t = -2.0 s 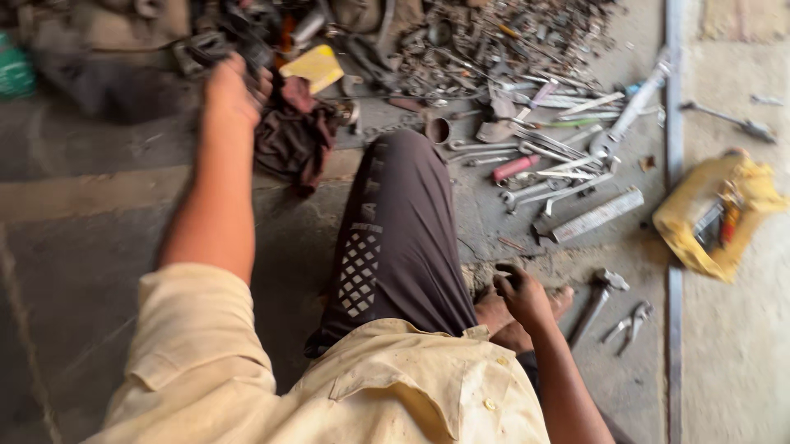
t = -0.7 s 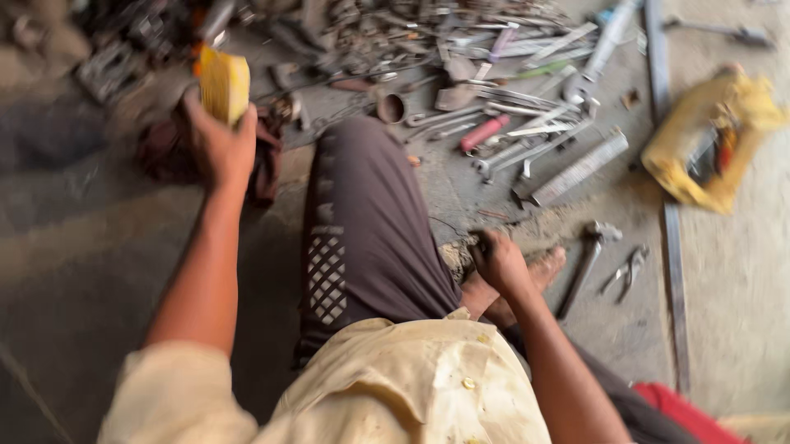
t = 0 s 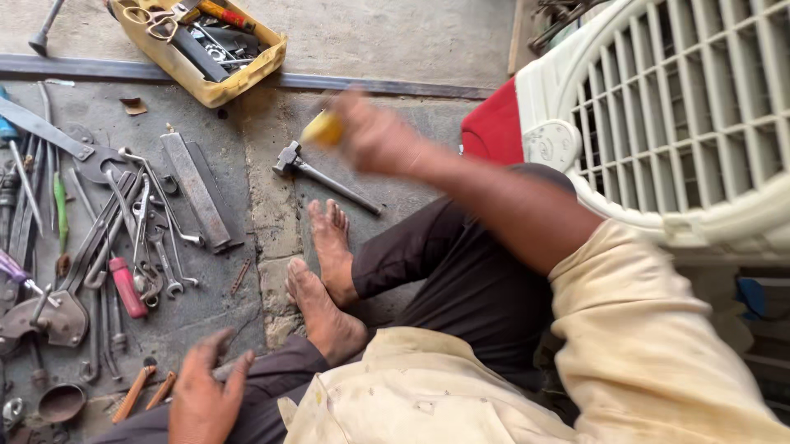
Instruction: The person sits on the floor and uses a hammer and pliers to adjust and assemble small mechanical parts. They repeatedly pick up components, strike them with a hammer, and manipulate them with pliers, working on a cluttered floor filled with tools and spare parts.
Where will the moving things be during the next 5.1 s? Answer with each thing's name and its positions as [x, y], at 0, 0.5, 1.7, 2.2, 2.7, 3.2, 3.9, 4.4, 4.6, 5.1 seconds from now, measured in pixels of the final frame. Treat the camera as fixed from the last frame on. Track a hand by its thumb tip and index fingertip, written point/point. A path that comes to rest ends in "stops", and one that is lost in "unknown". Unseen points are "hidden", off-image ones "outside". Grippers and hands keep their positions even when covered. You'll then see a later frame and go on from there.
small yellow plastic box: [323, 128] [464, 32] hidden hidden hidden hidden hidden hidden hidden hidden
flat-headed steel cutter with long handles: [52, 314] [52, 314] [52, 314] [52, 314] [52, 314] [52, 314] [52, 314] [52, 314] [61, 311] [107, 300]
left hand: [249, 356]/[228, 331] [275, 310]/[272, 309] [217, 360]/[193, 360] [310, 324]/[289, 329] [337, 333]/[322, 345] [319, 335]/[322, 327] [183, 287]/[192, 283] [66, 351]/[37, 340] [47, 353]/[13, 336] [7, 387]/outside
right hand: [324, 142]/[319, 100] [467, 31]/[471, 21] [360, 48]/[356, 23] [263, 59]/[235, 34] [260, 199]/[226, 178] [243, 274]/[238, 270] [194, 299]/[194, 296] [93, 299]/[43, 294] [91, 310]/[70, 296] [146, 287]/[150, 274]

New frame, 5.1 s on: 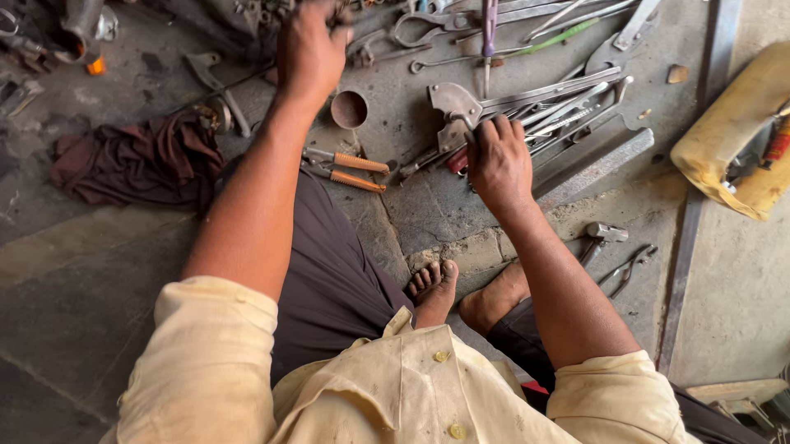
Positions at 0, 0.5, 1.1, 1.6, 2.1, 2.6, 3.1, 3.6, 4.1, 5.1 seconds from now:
cream spring clip: hidden hidden [316, 7] [197, 96] [268, 214] [281, 267] [284, 292] [292, 279] [289, 299] [284, 304]
left hand: [350, 25]/[338, 15] [313, 5]/[307, 19] outside [211, 122]/[216, 111] [269, 209]/[275, 188] [260, 272]/[298, 251] [249, 290]/[248, 273] [275, 325]/[251, 300] [265, 337]/[243, 316] [263, 321]/[255, 309]
right hand: [468, 133]/[482, 134] [467, 124]/[478, 126] [466, 115]/[476, 118] [464, 102]/[478, 93] [249, 272]/[236, 216] [290, 306]/[277, 280] [303, 315]/[288, 296] [320, 296]/[312, 258] [315, 293]/[316, 269] [309, 327]/[290, 287]

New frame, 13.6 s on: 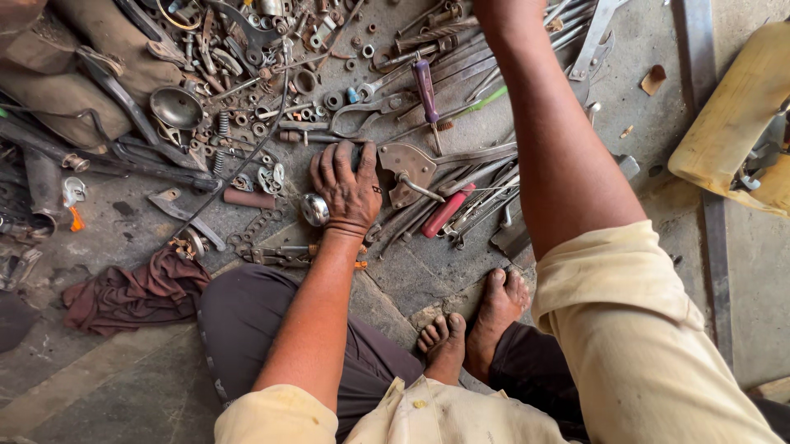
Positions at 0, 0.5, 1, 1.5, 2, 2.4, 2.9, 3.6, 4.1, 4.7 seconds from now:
silver bolt: hidden hidden [455, 34] [599, 159] [580, 168] [568, 178] stops
small bolt with nut: hidden hidden hidden hidden hidden hidden hidden [517, 218] [506, 284] [481, 257]
left hand: [371, 159]/[370, 139] [370, 159]/[371, 137] [367, 156]/[366, 135] [355, 143]/[358, 121] [357, 138]/[359, 114] [349, 136]/[350, 114] [352, 135]/[351, 115] [478, 222]/[476, 193] [498, 291]/[508, 283] [479, 263]/[484, 254]

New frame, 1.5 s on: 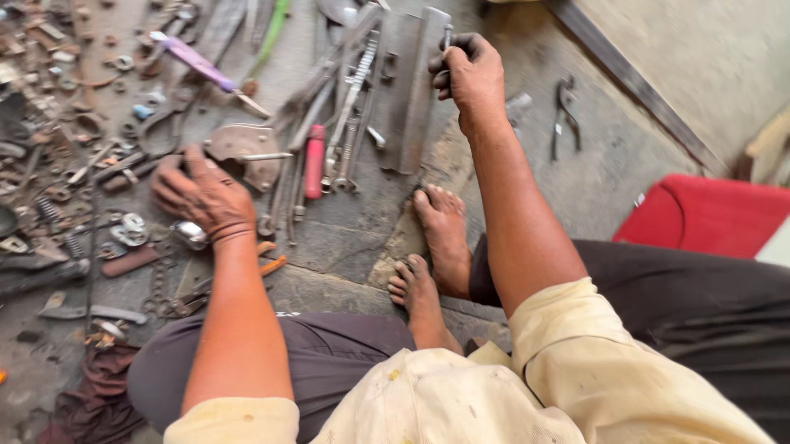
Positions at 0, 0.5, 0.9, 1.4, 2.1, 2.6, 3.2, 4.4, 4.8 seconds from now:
silver bolt: [447, 39] [441, 59] [440, 75] stops
small bolt with nut: hidden hidden hidden hidden [320, 124] [348, 191] [351, 186] hidden [367, 156]
left hand: [204, 159]/[192, 139] [198, 153]/[181, 130] [192, 157]/[179, 137] [191, 153]/[178, 137] [313, 154]/[296, 130] [345, 202]/[342, 188] [352, 192]/[350, 181] [360, 176]/[362, 168] [362, 160]/[359, 152]
right hand: [445, 48]/[440, 44] [452, 54]/[461, 54] [483, 64]/[478, 50] [469, 66]/[476, 56] [343, 126]/[343, 114] [361, 161]/[345, 159] [357, 166]/[352, 166] [456, 69]/[455, 50] [375, 154]/[369, 139]

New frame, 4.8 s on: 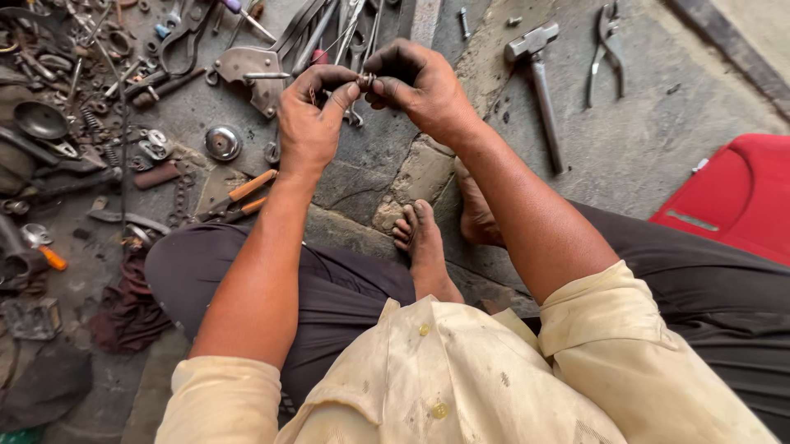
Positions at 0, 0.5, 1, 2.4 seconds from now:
left hand: [359, 85]/[356, 77] [357, 88]/[352, 80] [356, 90]/[351, 82] [281, 62]/[283, 62]
right hand: [374, 80]/[368, 65] [371, 84]/[374, 83] [366, 93]/[373, 84] outside

